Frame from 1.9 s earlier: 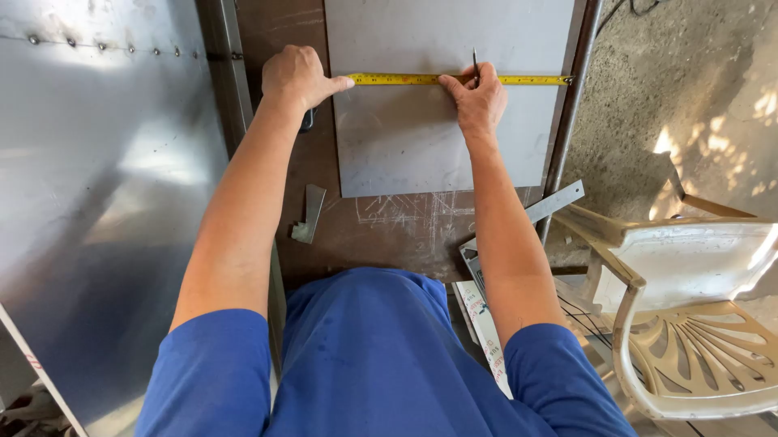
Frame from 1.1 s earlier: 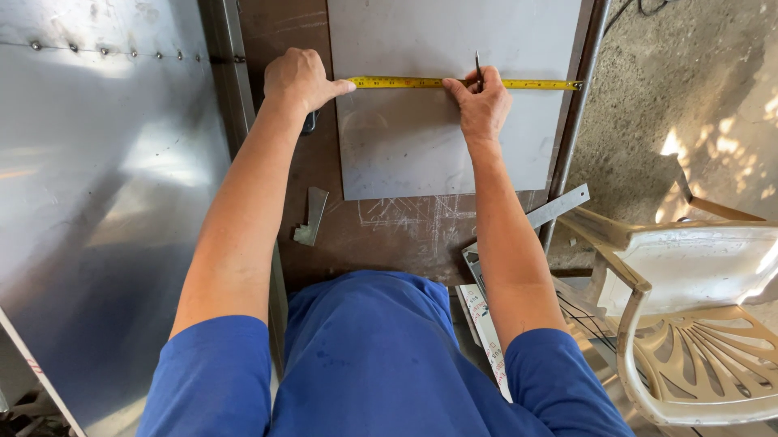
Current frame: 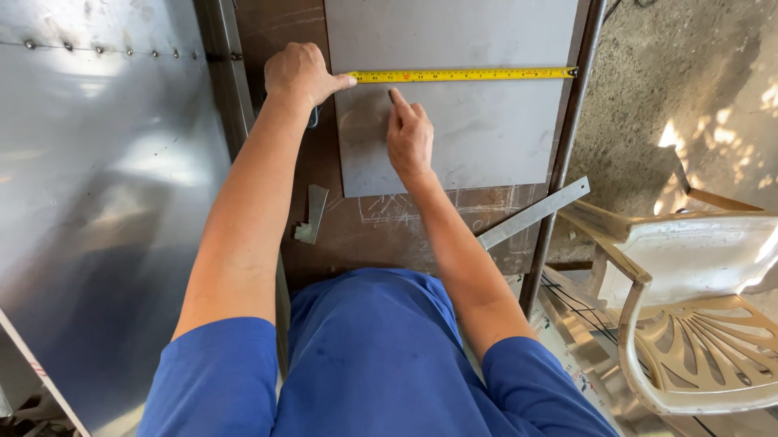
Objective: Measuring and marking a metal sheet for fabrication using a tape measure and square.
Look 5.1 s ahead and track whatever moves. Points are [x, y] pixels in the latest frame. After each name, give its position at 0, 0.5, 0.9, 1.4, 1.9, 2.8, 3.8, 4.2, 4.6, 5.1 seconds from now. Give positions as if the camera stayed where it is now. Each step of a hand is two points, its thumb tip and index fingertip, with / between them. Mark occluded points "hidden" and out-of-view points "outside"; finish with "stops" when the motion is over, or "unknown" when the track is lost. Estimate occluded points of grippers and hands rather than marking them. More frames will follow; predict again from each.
thin metal scriber: [395, 102] [392, 106] [393, 106] [389, 93] [388, 97] [391, 86] [492, 60] [494, 61] [485, 65] [450, 130]
left hand: [354, 86]/[311, 76] [356, 85]/[311, 76] [356, 87]/[311, 77] [356, 87]/[312, 80] [353, 82]/[310, 65] [354, 82]/[309, 69] [362, 81]/[310, 76] [370, 80]/[322, 78] [362, 82]/[318, 90] [363, 79]/[316, 73]
right hand: [395, 106]/[394, 88] [390, 105]/[389, 88] [391, 105]/[389, 88] [391, 102]/[389, 88] [394, 102]/[391, 92] [403, 103]/[395, 87] [463, 71]/[484, 76] [461, 71]/[483, 77] [454, 73]/[476, 75] [437, 124]/[451, 131]

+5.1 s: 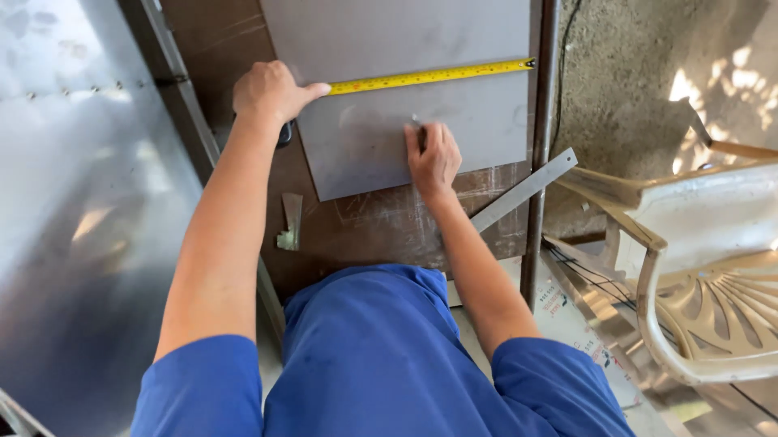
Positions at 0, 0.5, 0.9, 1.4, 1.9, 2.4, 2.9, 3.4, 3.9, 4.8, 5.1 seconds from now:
yellow tape measure with black case: [401, 80] [388, 97] [362, 153] [352, 150] [382, 162] [379, 157] [379, 157] [377, 156] [414, 144] [425, 69] [426, 68]
thin metal scriber: [421, 131] [402, 144] [407, 155] [408, 192] [405, 195] [402, 194] [401, 192] [398, 193] [440, 200] stops
left hand: [327, 92]/[281, 92] [339, 169]/[332, 193] [337, 219]/[339, 235] [342, 221]/[345, 236] [353, 222]/[340, 225] [352, 220]/[339, 223] [352, 220]/[340, 224] [348, 220]/[337, 226] [364, 193]/[342, 208] [357, 89]/[325, 100] [358, 87]/[321, 97]
right hand: [407, 127]/[423, 131] [388, 144]/[409, 146] [399, 158]/[414, 148] [407, 184]/[412, 176] [404, 187]/[409, 178] [403, 188]/[408, 176] [402, 186]/[409, 176] [400, 187]/[406, 176] [501, 117]/[501, 112] [559, 45]/[561, 43] [560, 43]/[563, 39]

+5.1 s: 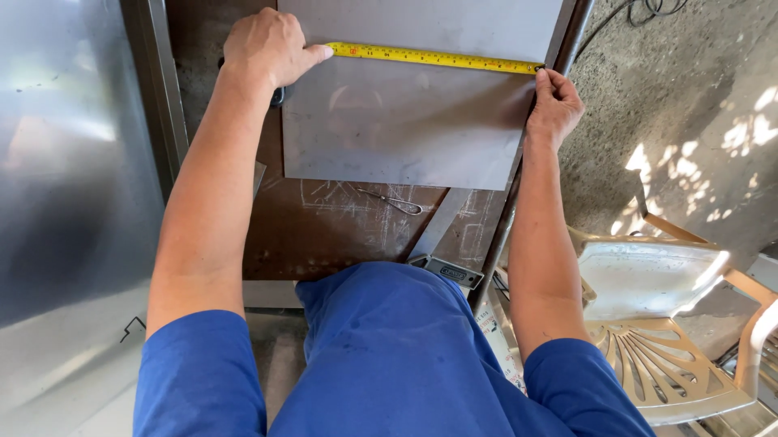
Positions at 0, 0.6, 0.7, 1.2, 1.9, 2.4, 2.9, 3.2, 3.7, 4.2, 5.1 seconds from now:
yellow tape measure with black case: [407, 56] [405, 60] [404, 62] [402, 73] [399, 73] [399, 72] [404, 81] [409, 127] [385, 150] [378, 79] [299, 52]
thin metal scriber: [393, 202] [393, 202] [393, 202] [393, 202] [393, 202] [393, 202] [393, 202] [393, 202] [386, 173] [404, 179] [478, 190]
left hand: [329, 53]/[285, 51] [332, 48]/[289, 53] [329, 46]/[291, 51] [323, 64]/[289, 80] [320, 61]/[288, 77] [323, 61]/[291, 74] [325, 65]/[288, 79] [334, 143]/[312, 165] [319, 167]/[299, 189] [301, 99]/[283, 119] [276, 68]/[277, 97]
right hand: [541, 72]/[545, 69] [539, 76]/[541, 76] [538, 77]/[539, 77] [534, 86]/[534, 88] [533, 87]/[535, 88] [534, 89]/[534, 90] [538, 94]/[540, 95] [457, 164]/[464, 165] [389, 172]/[399, 165] [402, 188]/[409, 184] [512, 162]/[505, 171]

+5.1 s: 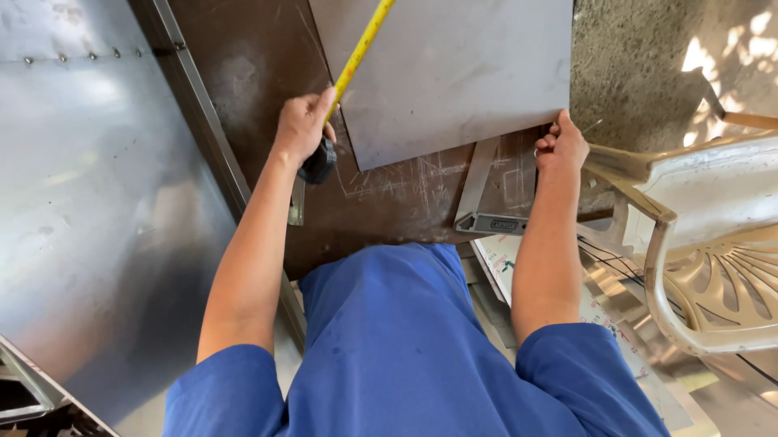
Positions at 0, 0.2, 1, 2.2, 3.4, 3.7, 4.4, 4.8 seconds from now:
yellow tape measure with black case: [348, 73] [339, 71] [309, 67] [406, 84] [354, 2] outside outside [370, 22]
thin metal scriber: [539, 148] hidden hidden [355, 208] [294, 78] [162, 35] outside [359, 66]
gray rectangular metal sheet: [450, 70] [452, 73] [464, 69] [445, 77] [432, 17] stops
dark blue wiping cloth: hidden hidden hidden hidden hidden hidden outside [316, 36]
left hand: [333, 91]/[337, 117] [324, 84]/[322, 115] [297, 77]/[299, 110] [358, 110]/[346, 133] [302, 74]/[293, 64] outside outside [305, 47]/[308, 24]
right hand: [567, 111]/[561, 122] [560, 123]/[564, 123] [363, 147]/[358, 114] [367, 186]/[374, 146] [313, 74]/[305, 98] [211, 55]/[214, 76] outside [344, 66]/[340, 93]

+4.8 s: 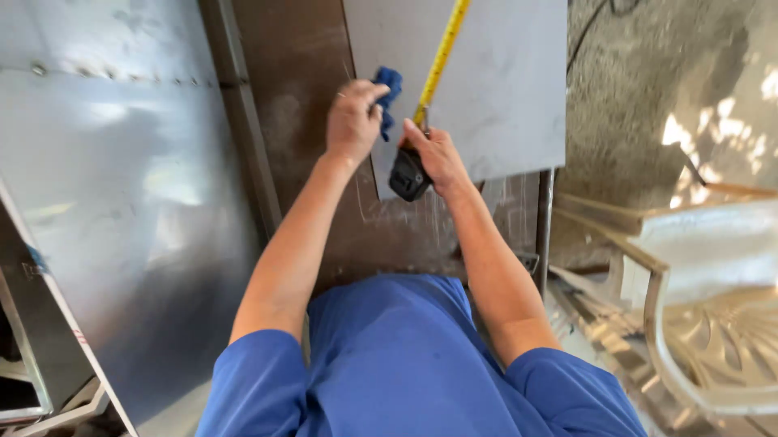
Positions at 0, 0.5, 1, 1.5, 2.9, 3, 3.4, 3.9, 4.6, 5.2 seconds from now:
yellow tape measure with black case: [430, 87] [344, 101] [347, 186] [355, 193] [373, 135] [360, 141] [358, 192] [363, 235] [396, 252] [449, 143]
thin metal scriber: [427, 121] [417, 91] hidden hidden hidden hidden hidden [604, 95] [451, 213] [567, 127]
dark blue wiping cloth: [385, 97] [416, 87] [498, 90] [584, 92] [368, 14] [387, 93] [483, 82] [580, 111] [545, 78] [476, 113]
left hand: [375, 105]/[380, 88] [354, 146]/[366, 150] [338, 151]/[356, 155] [352, 154]/[369, 161] [370, 99]/[386, 110] [356, 106]/[374, 116] [352, 154]/[370, 160] [359, 198]/[376, 204] [420, 224]/[414, 225] [392, 153]/[375, 163]
right hand: [405, 121]/[399, 144] [401, 105]/[419, 88] unknown

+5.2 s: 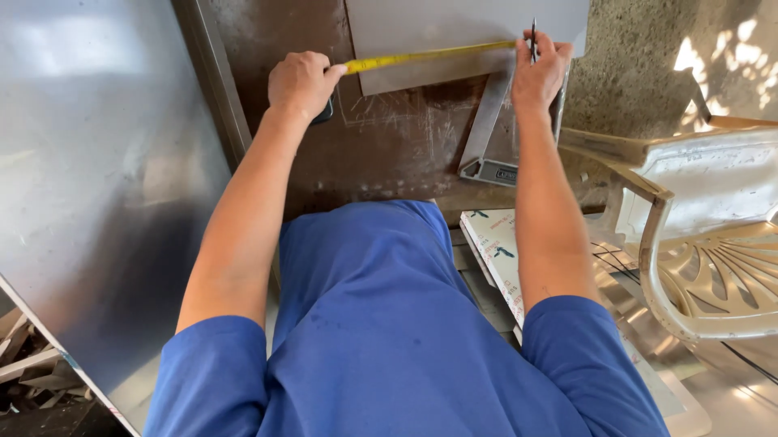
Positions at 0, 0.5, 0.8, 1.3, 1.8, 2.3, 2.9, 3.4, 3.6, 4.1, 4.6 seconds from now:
yellow tape measure with black case: [407, 57] [293, 3] [274, 16] [267, 7] outside [413, 38] [464, 42] [425, 36] [426, 39] [489, 33] [451, 41]
thin metal scriber: [534, 41] hidden hidden hidden hidden [473, 35] [671, 14] [464, 37] [463, 35] [449, 31] [455, 34]
dark blue wiping cloth: [438, 13] [374, 47] [337, 67] [358, 23] hidden hidden hidden hidden hidden hidden hidden
left hand: [341, 66]/[322, 80] [269, 48]/[267, 69] [260, 43]/[261, 65] [252, 36]/[257, 54] [268, 40]/[268, 60] [343, 57]/[328, 66] [323, 70]/[305, 72] [341, 61]/[324, 66] [343, 66]/[326, 71] [339, 69]/[318, 75] [346, 66]/[322, 76]

